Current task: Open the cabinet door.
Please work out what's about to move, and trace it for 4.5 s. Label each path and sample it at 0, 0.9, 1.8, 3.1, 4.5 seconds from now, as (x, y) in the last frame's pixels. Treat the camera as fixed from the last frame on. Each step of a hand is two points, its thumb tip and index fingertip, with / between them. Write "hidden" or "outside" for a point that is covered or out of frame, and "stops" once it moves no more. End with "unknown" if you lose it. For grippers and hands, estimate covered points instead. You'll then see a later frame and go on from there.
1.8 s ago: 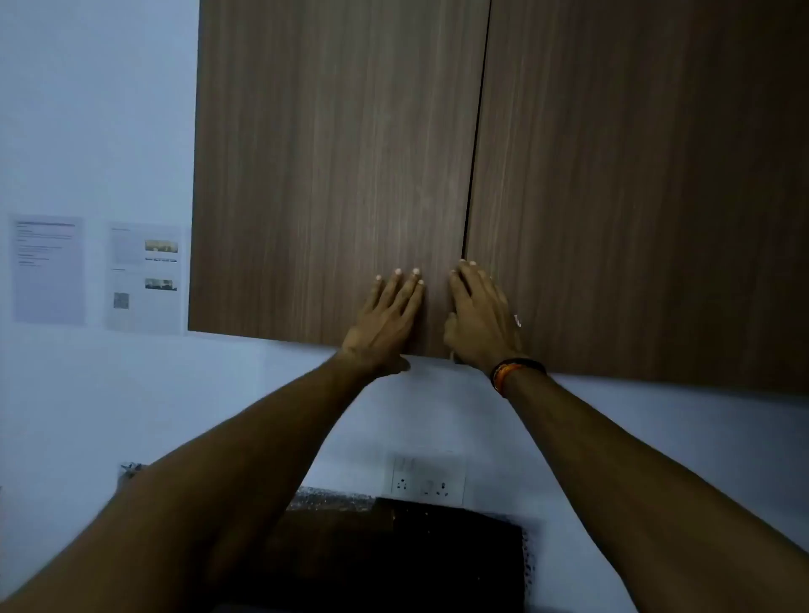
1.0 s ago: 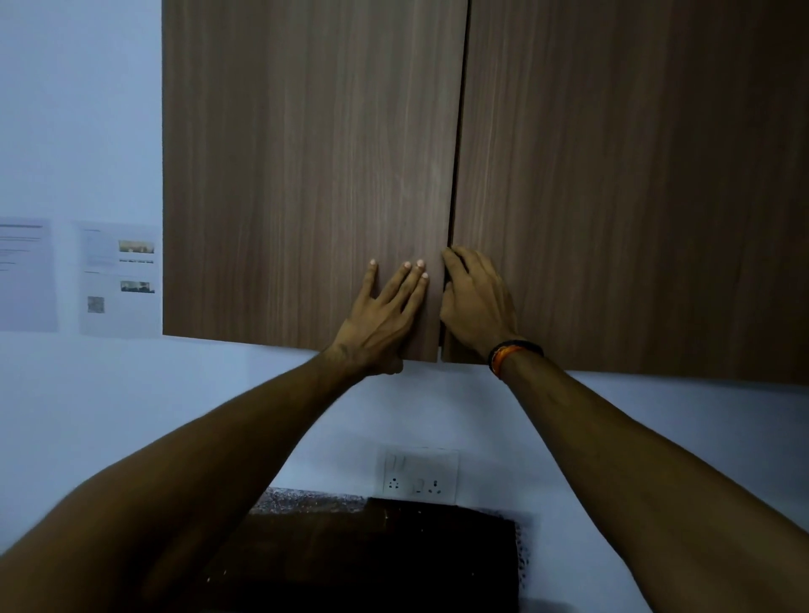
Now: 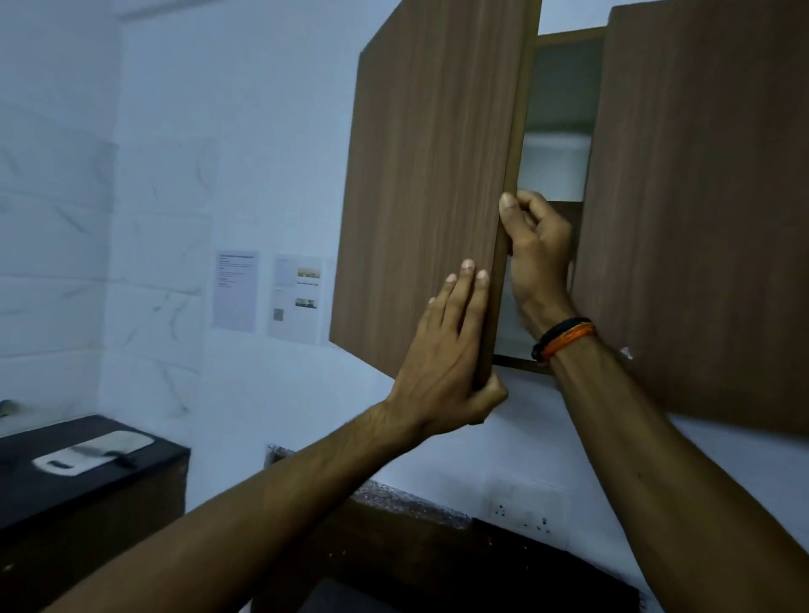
left wooden cabinet door: (430, 190) (291, 162) (247, 167) (202, 221) (202, 221)
right wooden cabinet door: (702, 209) (702, 209) (702, 209) (702, 209) (731, 242)
left hand: (499, 373)/(477, 276) (209, 306)/(168, 207) (100, 300)/(90, 226) (404, 357)/(407, 302) (589, 353)/(587, 326)
right hand: (504, 199)/(493, 218) (217, 153)/(255, 123) (151, 246)/(159, 187) (467, 304)/(469, 260) (580, 287)/(608, 241)

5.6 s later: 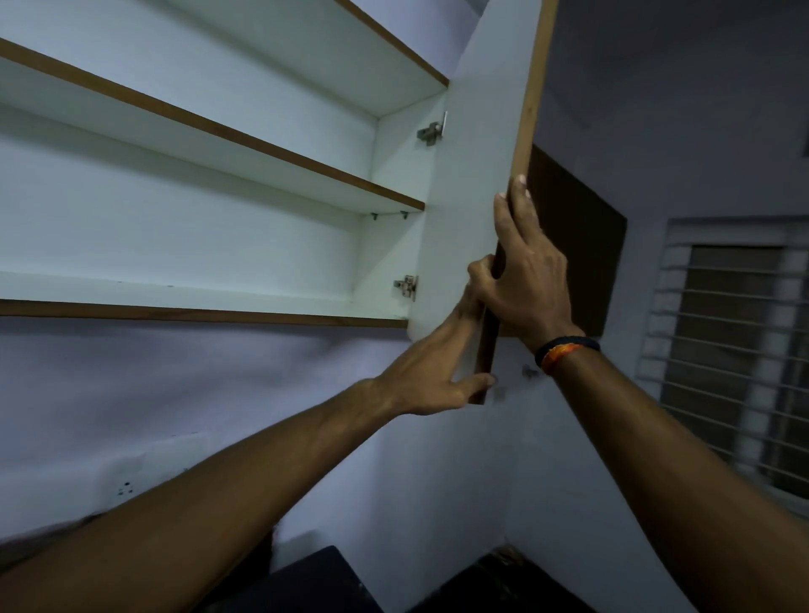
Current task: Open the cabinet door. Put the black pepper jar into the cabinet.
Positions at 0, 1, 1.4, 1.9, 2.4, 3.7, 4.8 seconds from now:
right wooden cabinet door: (480, 190) (542, 217) (539, 222) (539, 226) (545, 227) hidden hidden
left hand: (498, 375)/(482, 276) (575, 386)/(582, 330) (574, 401)/(582, 331) (554, 397)/(571, 333) (467, 384)/(474, 322) outside outside
right hand: (483, 258)/(505, 194) (625, 299)/(615, 259) (596, 312)/(611, 262) (596, 317)/(600, 263) (511, 327)/(508, 287) (103, 546)/(102, 495) outside

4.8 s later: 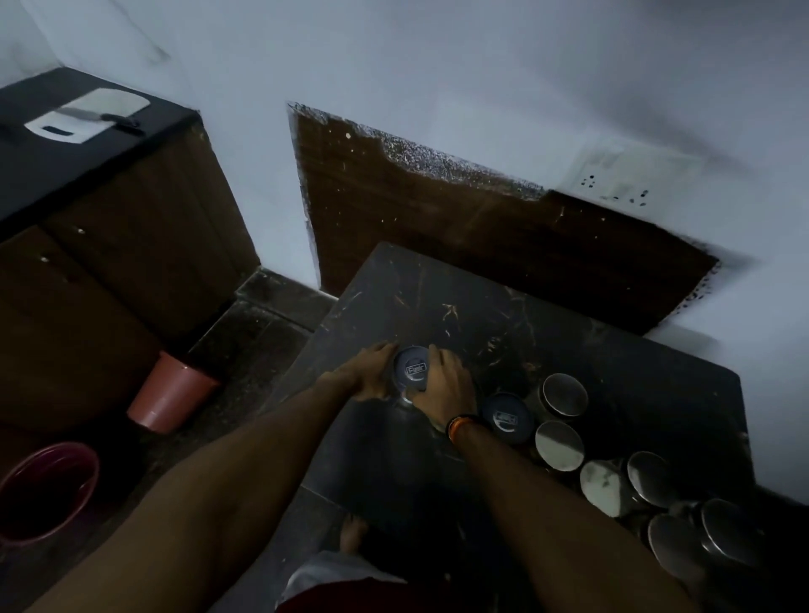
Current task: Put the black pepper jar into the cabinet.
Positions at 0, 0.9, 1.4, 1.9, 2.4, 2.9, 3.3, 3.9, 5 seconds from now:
black pepper jar with grey lid: (411, 377) (436, 322) (500, 260) (613, 123) outside outside outside outside outside
left hand: (391, 397)/(397, 344) (398, 308)/(418, 317) (466, 269)/(484, 264) (553, 160)/(555, 143) (650, 65)/outside outside outside outside outside
right hand: (404, 391)/(435, 345) (429, 326)/(451, 285) (510, 247)/(523, 205) (620, 100)/(622, 71) outside outside outside outside outside

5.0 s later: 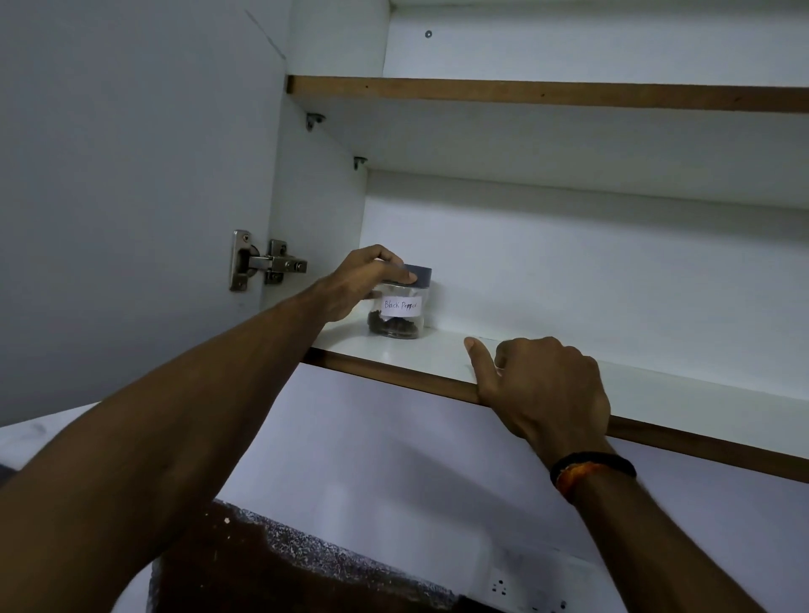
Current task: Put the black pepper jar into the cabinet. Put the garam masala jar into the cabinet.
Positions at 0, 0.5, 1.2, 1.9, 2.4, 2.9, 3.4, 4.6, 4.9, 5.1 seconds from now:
left hand: (408, 282)/(402, 270) (406, 280)/(406, 272) (398, 277)/(403, 265) (432, 310)/(419, 281) (420, 493)/(422, 435) outside outside outside outside outside
right hand: (476, 338)/(516, 386) (480, 337)/(515, 387) (485, 341)/(516, 384) (492, 361)/(518, 409) (490, 484)/(496, 406) outside outside outside outside outside

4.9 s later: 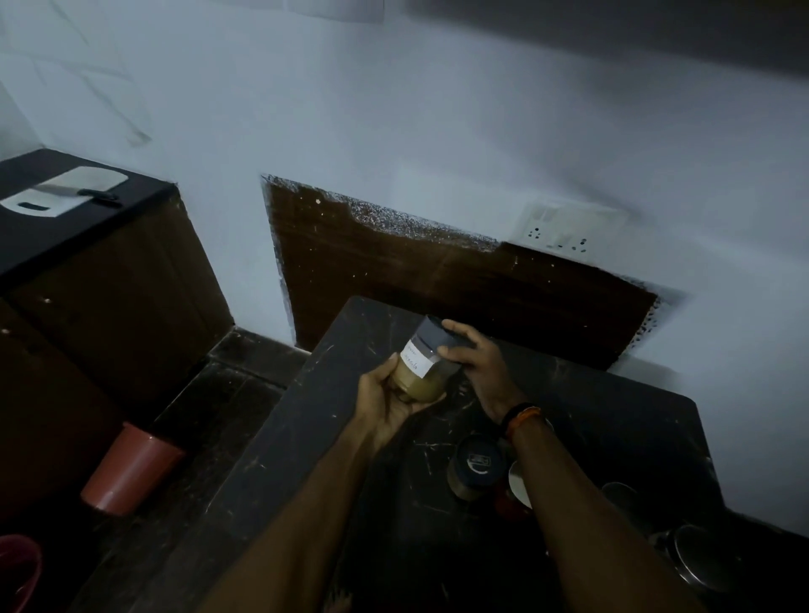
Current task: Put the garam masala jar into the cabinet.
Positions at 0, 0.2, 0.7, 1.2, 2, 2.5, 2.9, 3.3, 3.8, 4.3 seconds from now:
garam masala jar with grey lid: (427, 360) (446, 343) (482, 265) (548, 81) outside outside outside outside outside outside
left hand: (402, 357)/(421, 356) (424, 352)/(432, 336) (465, 275)/(460, 255) (507, 118)/(506, 82) outside outside outside outside outside outside
right hand: (439, 352)/(442, 325) (461, 318)/(460, 302) (502, 227)/(493, 218) (579, 6)/(557, 18) outside outside outside outside stops

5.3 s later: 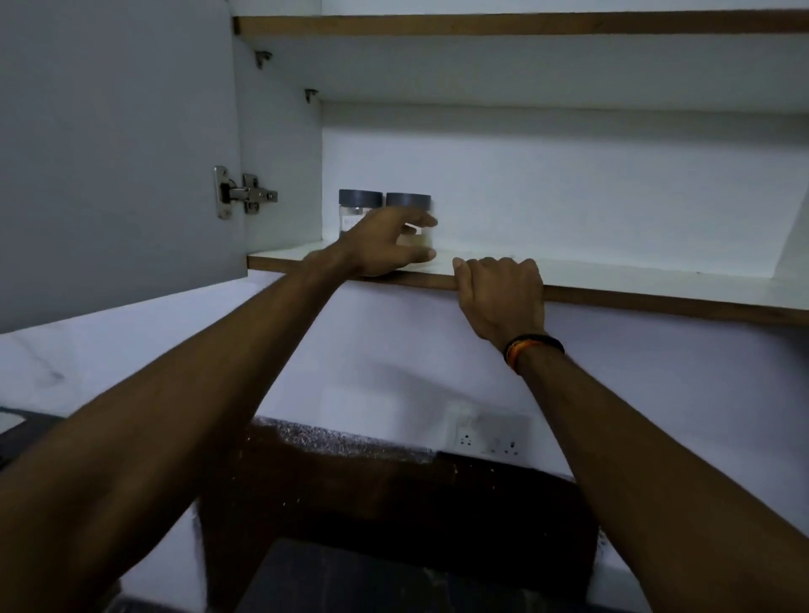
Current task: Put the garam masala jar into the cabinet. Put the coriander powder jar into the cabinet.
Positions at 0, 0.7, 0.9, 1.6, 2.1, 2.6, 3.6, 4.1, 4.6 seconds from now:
coriander powder jar with grey lid: hidden outside outside outside outside outside outside outside (456, 566)
left hand: (431, 252)/(431, 222) (440, 528)/(446, 497) outside outside outside outside outside/(423, 597) outside/(421, 581) (458, 600)/(421, 495)
right hand: (467, 266)/(478, 286) (477, 532)/(469, 491) outside/(464, 604) outside outside outside (491, 590)/(460, 577) (468, 572)/(456, 559) (484, 492)/(458, 487)

